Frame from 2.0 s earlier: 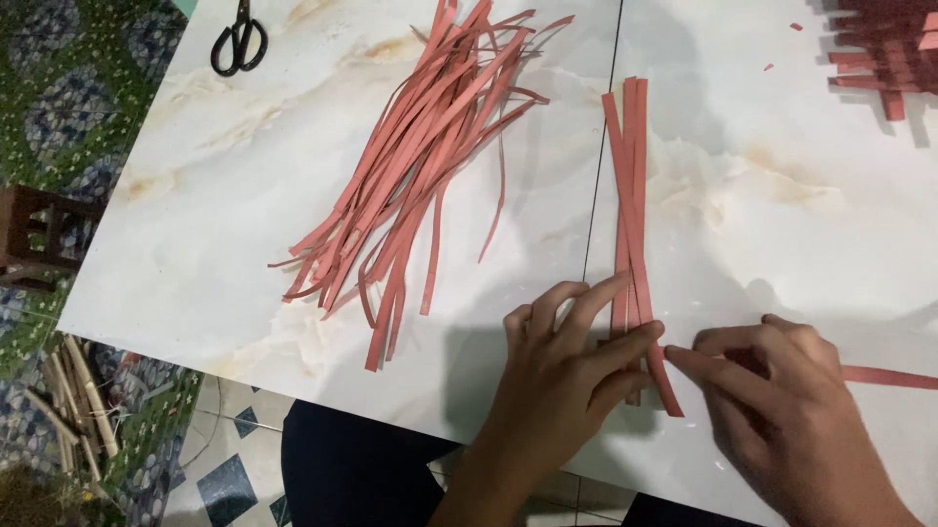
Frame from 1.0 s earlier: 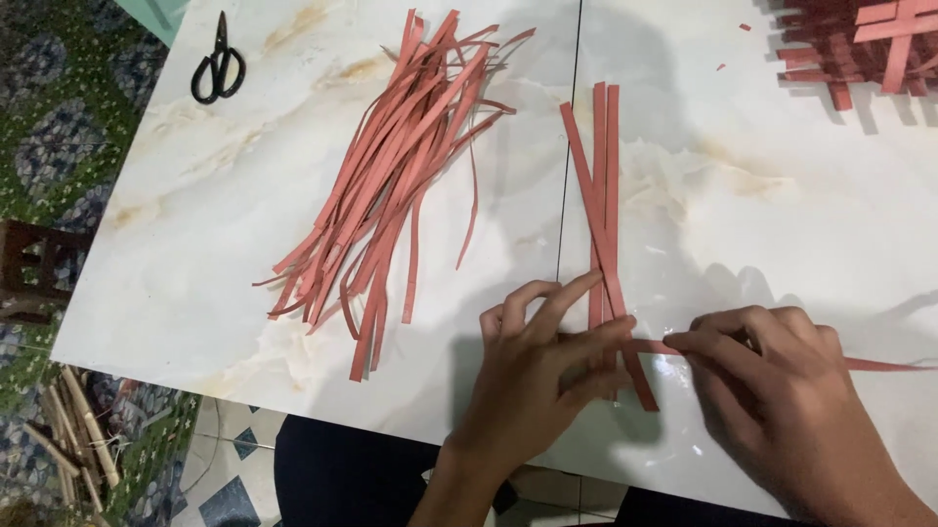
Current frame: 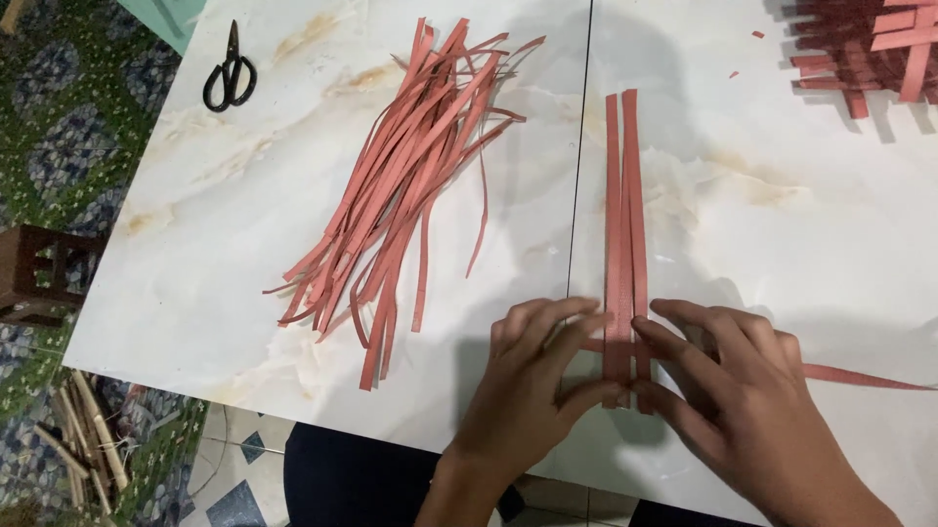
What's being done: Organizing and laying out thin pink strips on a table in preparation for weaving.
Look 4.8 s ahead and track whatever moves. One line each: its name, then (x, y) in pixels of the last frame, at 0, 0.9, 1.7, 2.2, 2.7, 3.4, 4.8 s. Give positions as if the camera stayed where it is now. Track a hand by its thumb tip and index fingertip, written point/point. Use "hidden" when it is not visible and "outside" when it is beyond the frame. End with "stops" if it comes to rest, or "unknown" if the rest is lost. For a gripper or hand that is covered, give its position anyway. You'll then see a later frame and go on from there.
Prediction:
pink paper strip: (626, 249) (635, 245) (611, 249) (627, 254) (625, 258) (623, 260) (614, 266)
left hand: (620, 388)/(608, 320) (613, 376)/(609, 340) (608, 377)/(610, 328) (627, 390)/(631, 343) (640, 400)/(640, 342) (637, 399)/(631, 339) (461, 269)/(464, 259)
right hand: (643, 395)/(639, 326) (641, 396)/(637, 324) (648, 389)/(627, 325) (665, 383)/(642, 324) (660, 387)/(644, 326) (663, 386)/(648, 349) (727, 382)/(696, 362)

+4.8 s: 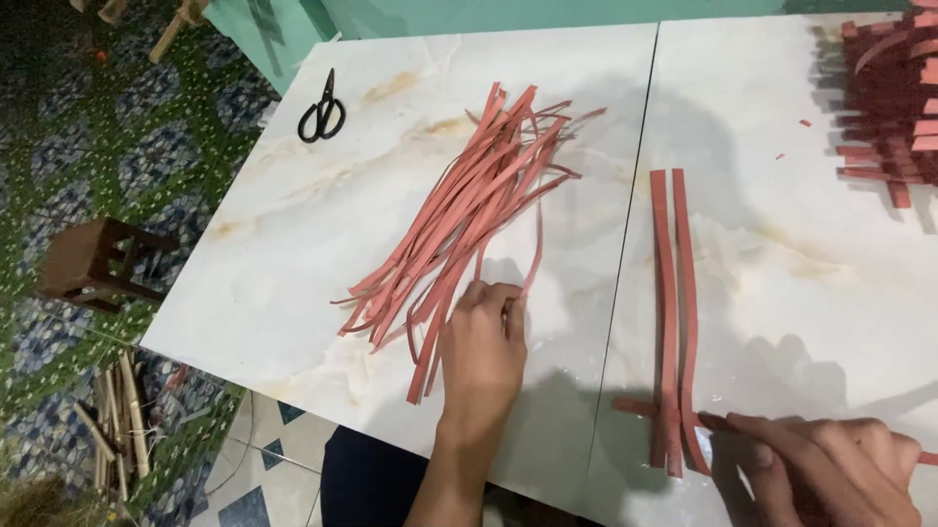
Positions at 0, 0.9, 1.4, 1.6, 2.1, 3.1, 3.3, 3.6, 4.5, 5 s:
pink paper strip: (664, 319) (664, 319) (664, 319) (664, 319) (664, 319) (637, 315) (637, 316) (633, 314) (641, 313) (630, 319)
pink paper strip: (670, 322) (670, 322) (670, 322) (670, 322) (670, 322) (648, 317) (649, 318) (650, 316) (657, 315) (662, 318)
pink paper strip: (689, 322) (689, 322) (689, 322) (689, 322) (675, 306) (694, 319) (697, 320) (701, 319) (706, 320) (713, 322)
long pink paper strip: (784, 430) (784, 430) (784, 430) (784, 430) (775, 447) (784, 453) stops
tapered pink paper strip: (538, 220) (708, 263) (830, 294) (825, 340) (833, 389) (801, 379) (797, 374) (806, 378) (775, 412) (778, 417)
left hand: (518, 303)/(521, 295) (685, 483)/(687, 479) (706, 424)/(703, 386) (675, 420)/(674, 425) (676, 420)/(677, 400) (643, 438)/(687, 404) (648, 434)/(687, 402) (661, 424)/(686, 403) (665, 427)/(688, 405) (674, 432)/(652, 368)

